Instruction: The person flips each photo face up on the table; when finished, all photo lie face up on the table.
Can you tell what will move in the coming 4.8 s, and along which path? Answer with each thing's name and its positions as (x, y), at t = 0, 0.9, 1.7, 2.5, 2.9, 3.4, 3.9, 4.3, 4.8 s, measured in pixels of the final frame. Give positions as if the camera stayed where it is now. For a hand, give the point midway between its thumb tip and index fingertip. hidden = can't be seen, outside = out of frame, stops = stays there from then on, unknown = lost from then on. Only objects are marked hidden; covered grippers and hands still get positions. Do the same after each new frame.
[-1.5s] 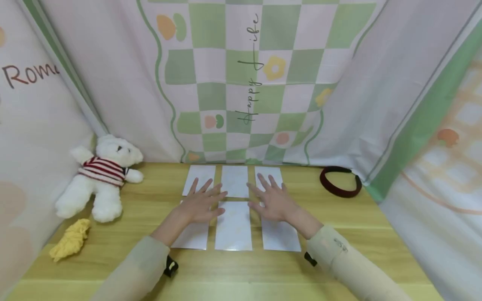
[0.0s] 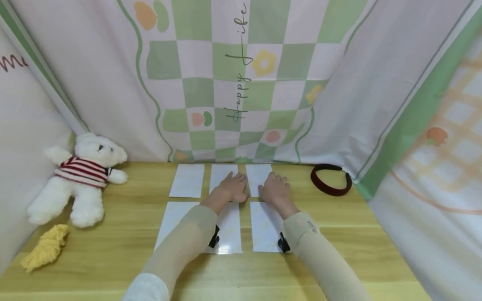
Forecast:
left hand: (258, 184) (261, 185) (263, 191) (268, 165) (268, 173) (268, 181) (268, 187) (269, 184) (272, 183)
right hand: (277, 180) (277, 179) (290, 173) (266, 168) (267, 175) (268, 180) stops

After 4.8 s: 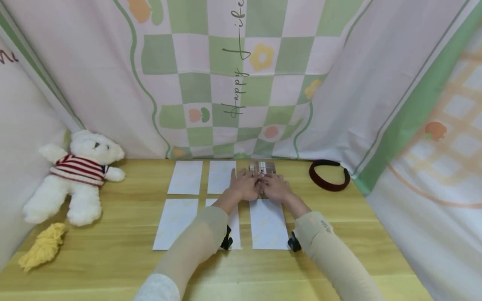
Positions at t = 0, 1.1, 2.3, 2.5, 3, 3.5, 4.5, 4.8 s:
left hand: (270, 179) (224, 179) (227, 182) (229, 184) (235, 180) (237, 168) (232, 159) (227, 161)
right hand: (268, 178) (252, 169) (253, 168) (252, 170) (253, 168) (244, 168) (233, 167) (231, 174)

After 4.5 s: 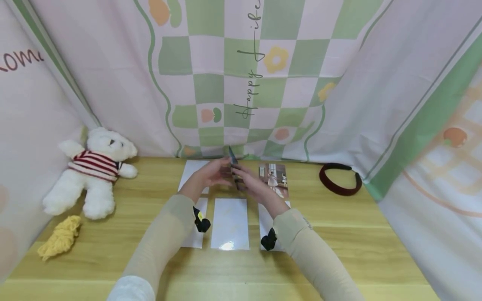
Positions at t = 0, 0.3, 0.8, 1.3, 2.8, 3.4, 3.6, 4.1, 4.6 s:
left hand: (242, 159) (237, 161) (231, 177) (232, 179) (234, 175) (191, 176) stops
right hand: (243, 167) (240, 175) (242, 183) (243, 185) (243, 176) (223, 176) (221, 174) (222, 172) (225, 171)

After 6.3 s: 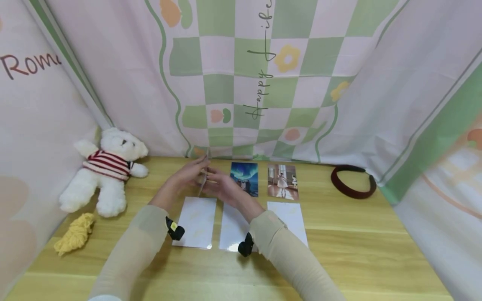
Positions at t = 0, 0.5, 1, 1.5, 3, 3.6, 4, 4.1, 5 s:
left hand: (217, 157) (207, 156) (200, 165) (201, 175) (212, 178) (268, 196) (284, 225) (284, 230) (281, 233)
right hand: (217, 172) (210, 181) (212, 188) (213, 193) (226, 185) (280, 191) (307, 204) (310, 210) (316, 218)

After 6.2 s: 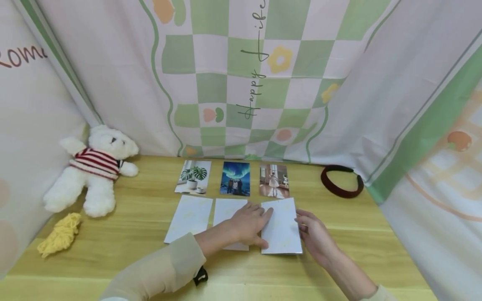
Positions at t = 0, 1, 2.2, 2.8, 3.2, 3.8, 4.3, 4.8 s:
brown-toned indoor photo: (281, 227) (274, 233) (277, 233) (279, 235) stops
left hand: (281, 227) (291, 212) (276, 222) (280, 230) (279, 233) (283, 240) (284, 239) (262, 223)
right hand: (305, 214) (290, 206) (282, 238) (286, 240) (285, 240) (285, 239) (285, 235) (279, 222)

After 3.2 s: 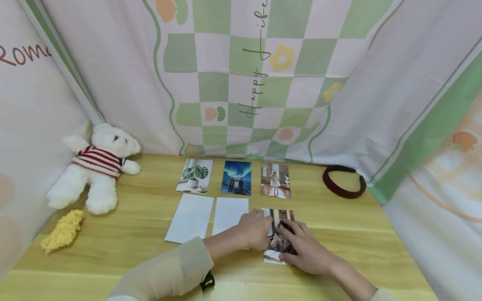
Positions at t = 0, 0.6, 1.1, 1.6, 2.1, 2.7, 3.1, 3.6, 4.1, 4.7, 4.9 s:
left hand: (280, 232) (284, 240) (285, 239) (263, 223) (237, 226) (232, 227) (233, 227) (233, 227) (236, 227) (245, 216) (249, 213)
right hand: (286, 240) (286, 239) (286, 235) (279, 222) (262, 219) (265, 214) (267, 214) (267, 213) (267, 208) (263, 209) (260, 208)

